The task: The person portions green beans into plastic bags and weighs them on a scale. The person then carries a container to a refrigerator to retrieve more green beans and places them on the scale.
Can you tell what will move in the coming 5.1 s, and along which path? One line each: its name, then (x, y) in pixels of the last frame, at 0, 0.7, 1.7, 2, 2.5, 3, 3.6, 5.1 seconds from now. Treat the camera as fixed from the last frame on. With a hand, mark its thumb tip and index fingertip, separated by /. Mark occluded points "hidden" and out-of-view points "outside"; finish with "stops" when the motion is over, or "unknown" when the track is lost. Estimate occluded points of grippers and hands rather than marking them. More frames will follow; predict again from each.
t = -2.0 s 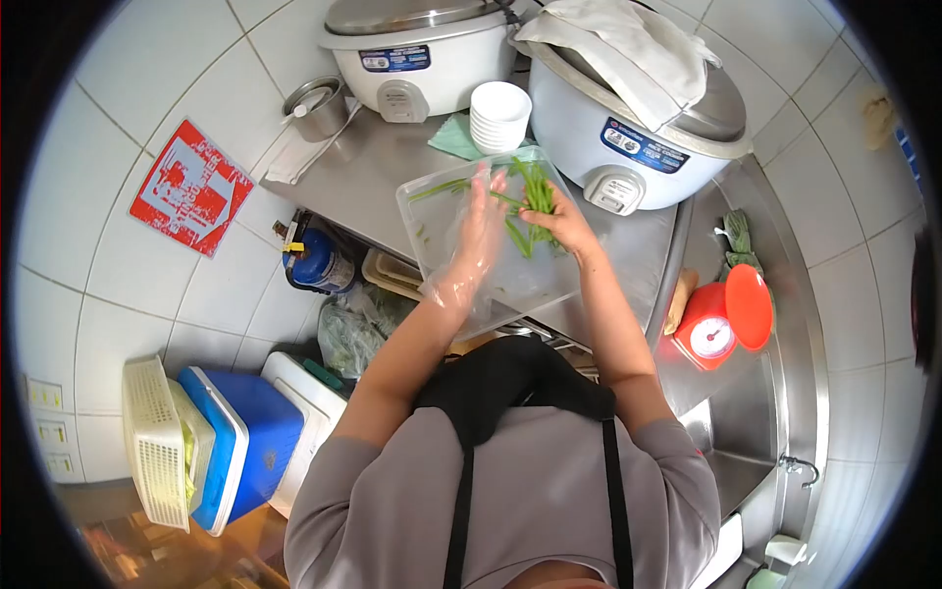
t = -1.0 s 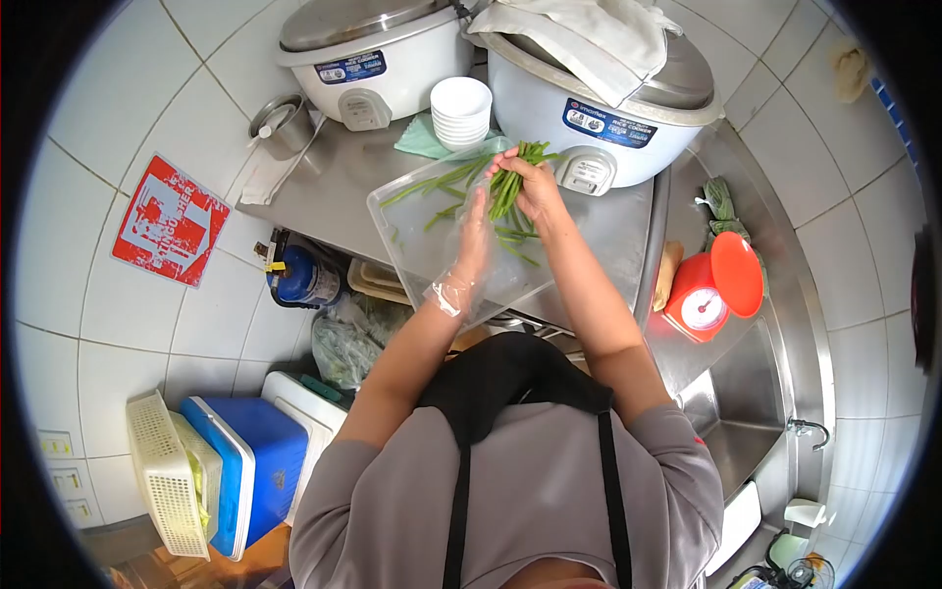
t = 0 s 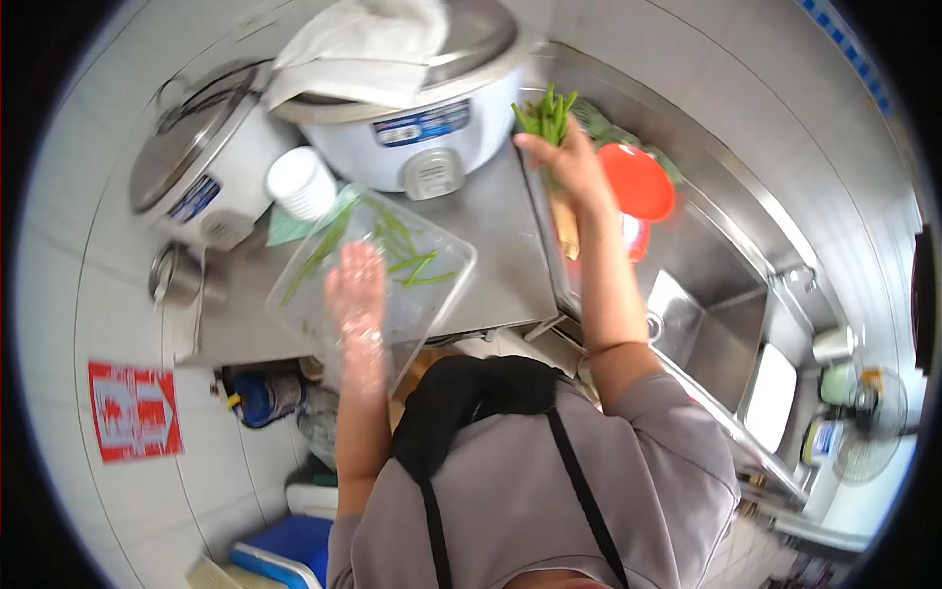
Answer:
bunch of green beans: (549, 121) (631, 187) (631, 187) (631, 187) (631, 187) (631, 187) (631, 187) hidden
bunch of green beans: hidden (388, 265) (367, 265) (380, 251) (380, 250) (374, 254) (589, 130) (631, 184)
bunch of green beans: hidden (331, 240) (331, 240) (331, 240) (331, 240) (331, 240) (331, 240) (345, 227)
left hand: (329, 271)/(346, 245) (285, 310)/(299, 291) (293, 342)/(305, 334) (336, 326)/(328, 328) (350, 313)/(347, 313) (348, 277)/(350, 271) (322, 303)/(323, 296) (307, 283)/(304, 286)
right hand: (520, 139)/(531, 120) (516, 182)/(509, 156) (351, 270)/(353, 253) (365, 247)/(368, 242) (373, 255)/(381, 249) (354, 253)/(357, 254) (573, 136)/(577, 124) (361, 230)/(367, 228)

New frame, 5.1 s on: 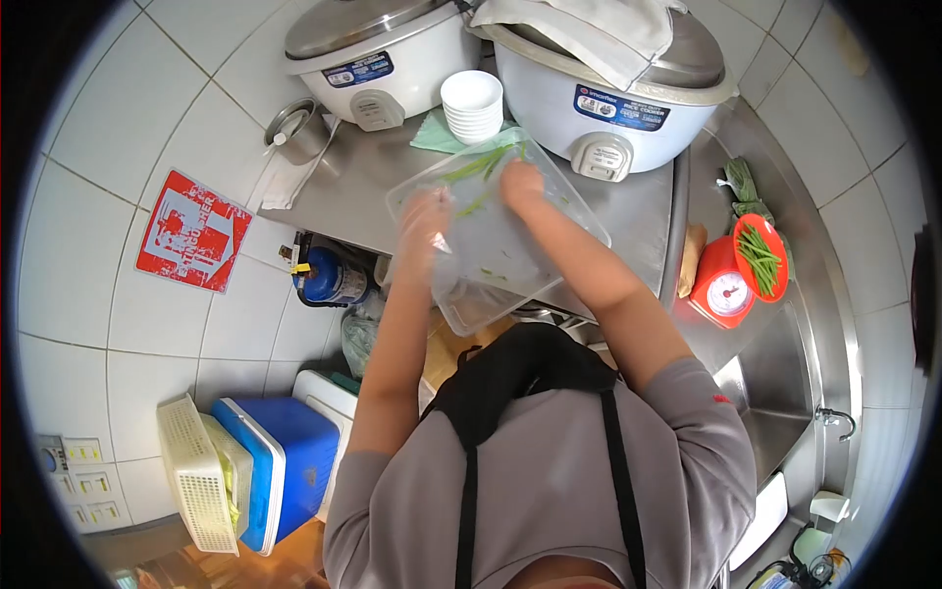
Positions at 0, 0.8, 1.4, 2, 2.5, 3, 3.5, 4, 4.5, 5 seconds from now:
bunch of green beans: (486, 165) (492, 168) (514, 162) (507, 179) (651, 159) (756, 245) (761, 258) stops
small handful of green beans: hidden hidden hidden hidden hidden hidden hidden (478, 205) (447, 211) (449, 207)
left hand: (444, 194)/(438, 195) (453, 167)/(451, 175) (504, 195)/(501, 202) (479, 193)/(499, 177) (526, 184)/(535, 178) (503, 195)/(510, 195) (445, 202)/(458, 191) (389, 226)/(386, 222) (359, 258)/(359, 254) (366, 255)/(365, 252)
right hand: (511, 173)/(517, 175) (494, 175)/(490, 181) (509, 174)/(512, 171) (502, 162)/(500, 162) (657, 149)/(653, 144) (759, 242)/(757, 224) (770, 235)/(765, 215) (517, 224)/(516, 217) (443, 223)/(446, 215) (451, 216)/(447, 207)

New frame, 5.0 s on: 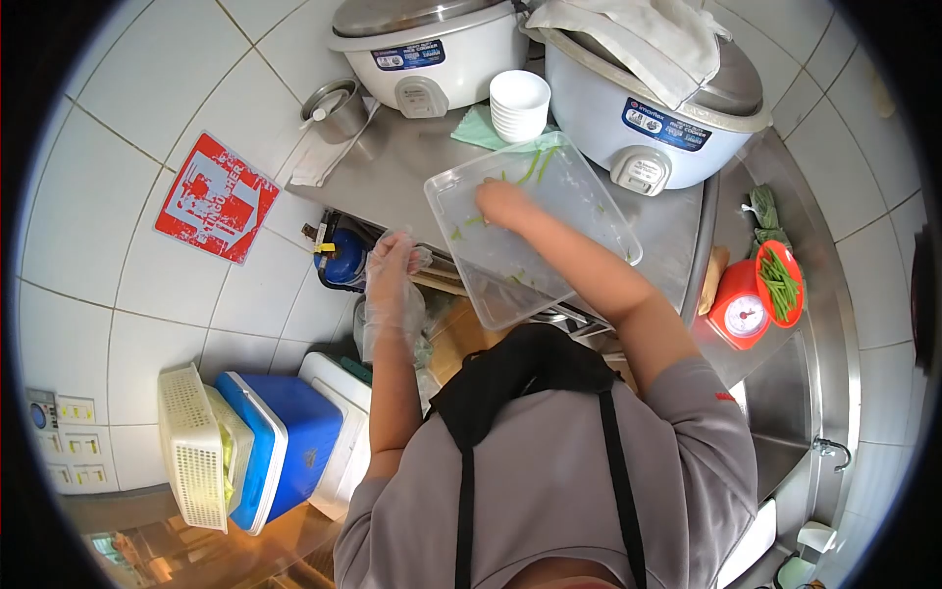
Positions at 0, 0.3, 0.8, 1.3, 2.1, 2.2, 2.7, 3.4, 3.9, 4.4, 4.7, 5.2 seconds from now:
clear plastic container: (530, 228) (530, 228) (530, 228) (530, 228) (521, 224) (515, 222) (499, 268) (563, 320) (653, 408) (688, 554) outside outside
small handful of green beans: (487, 202) (498, 191) (497, 180) (537, 173) (549, 182) (616, 201) (797, 275) (780, 275) hidden hidden hidden hidden
left hand: (405, 239)/(404, 236) (406, 239)/(404, 236) (408, 246)/(406, 244) (429, 275)/(432, 272) (476, 289)/(479, 278) (468, 301)/(466, 270) (453, 381)/(452, 345) (514, 463)/(500, 406) (593, 467)/(605, 426) outside/(700, 564) outside outside
right hand: (488, 211)/(485, 201) (488, 178)/(492, 176) (501, 187)/(498, 179) (556, 180)/(555, 177) (566, 207)/(566, 207) (635, 225)/(633, 223) (797, 289)/(801, 280) (788, 260)/(793, 257) (742, 519)/(730, 524) outside outside outside

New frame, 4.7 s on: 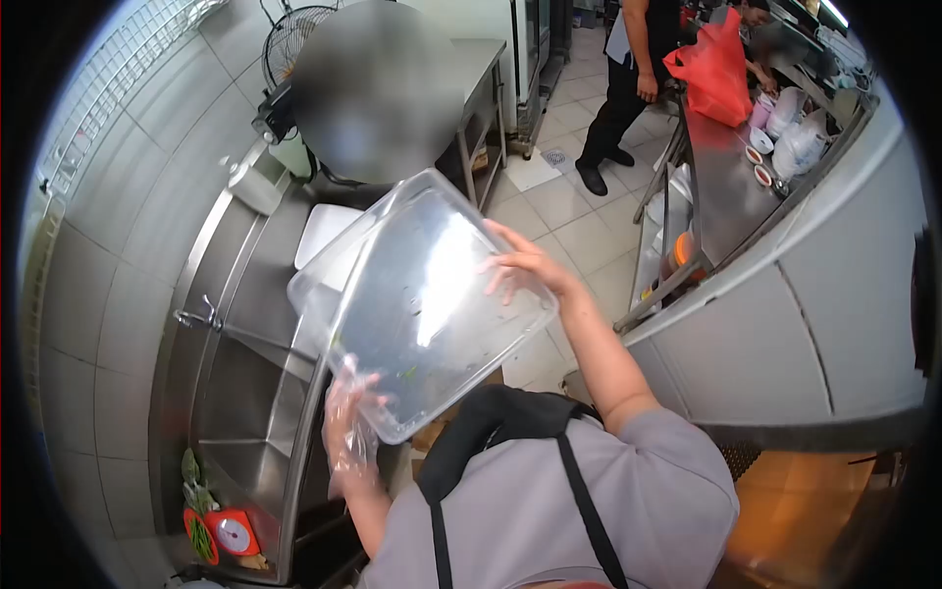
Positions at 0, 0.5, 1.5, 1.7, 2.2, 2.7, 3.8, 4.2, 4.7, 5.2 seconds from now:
clear plastic container: (424, 302) (578, 169) (612, 73) (597, 64) (569, 54) (577, 24) (644, 27) (681, 38) (718, 61) (739, 72)
left hand: (357, 387)/(352, 364) (448, 200)/(448, 198) (522, 50)/(517, 47) (521, 41)/(517, 39) (522, 19)/(521, 19) (547, 4)/(550, 5) outside outside/(620, 3) (666, 23)/(665, 25) unknown
right hand: (501, 258)/(488, 225) (627, 209)/(650, 203) (646, 95)/(663, 96) (631, 79)/(643, 77) (594, 62)/(605, 63) (599, 32)/(611, 34) (652, 33)/(663, 40) (680, 39)/(691, 47) (717, 61)/(727, 69) (744, 75)/(752, 82)

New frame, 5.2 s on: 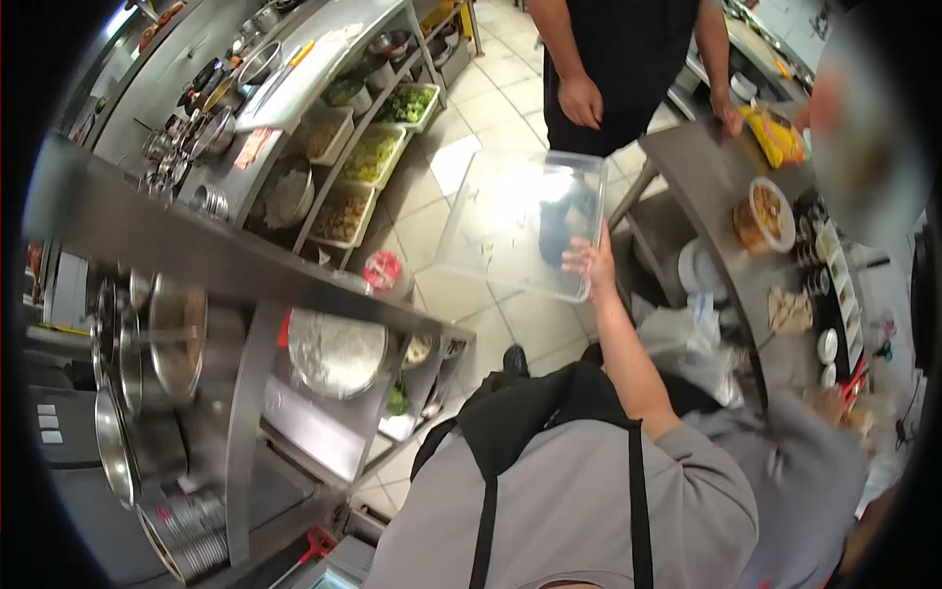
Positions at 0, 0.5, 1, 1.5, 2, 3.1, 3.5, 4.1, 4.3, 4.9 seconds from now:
clear plastic container: (523, 224) (471, 107) (444, 39) (524, 4) outside outside outside outside outside (424, 65)
right hand: (586, 253)/(601, 222) (525, 114)/(533, 96) (483, 40)/(496, 34) (541, 12)/(553, 16) outside outside outside outside outside (387, 66)/(382, 68)

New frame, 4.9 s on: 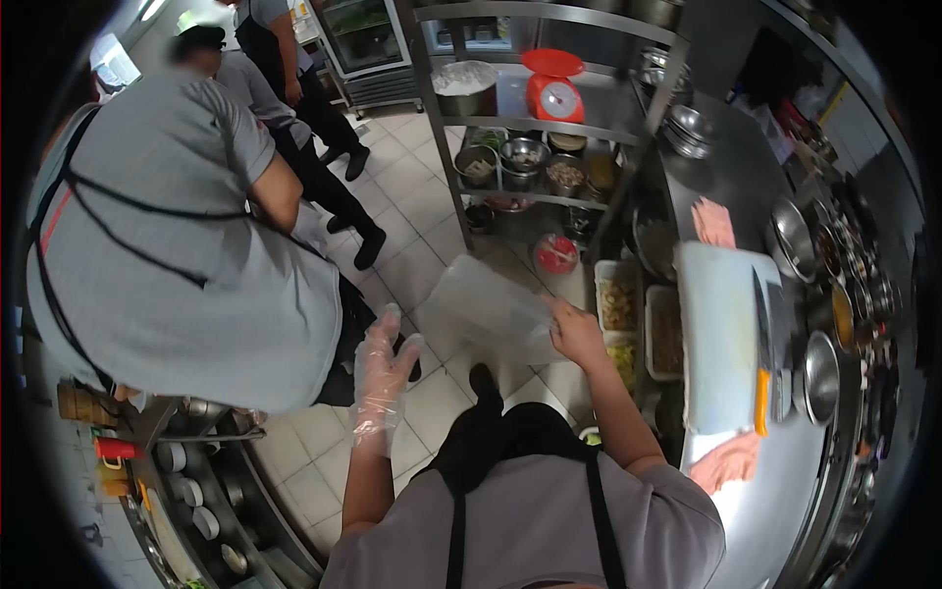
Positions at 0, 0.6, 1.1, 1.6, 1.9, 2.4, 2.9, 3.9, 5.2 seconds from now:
clear plastic container: (489, 312) (414, 204) (364, 154) (362, 107) (381, 94) (406, 62) (462, 47) (510, 64) (510, 66)
left hand: (417, 343)/(396, 312) (375, 206)/(374, 196) (349, 144)/(340, 145) (342, 105)/(336, 109) (348, 102)/(354, 108) (371, 65)/(375, 74) (434, 38)/(436, 44) (496, 41)/(496, 48) (501, 43)/(500, 49)
right hand: (560, 323)/(550, 292) (500, 220)/(507, 209) (532, 200)/(539, 205) (457, 168)/(465, 174) (455, 177)/(461, 185) (456, 152)/(457, 162) (445, 108)/(444, 115) (498, 136)/(499, 139) (490, 130)/(481, 137)

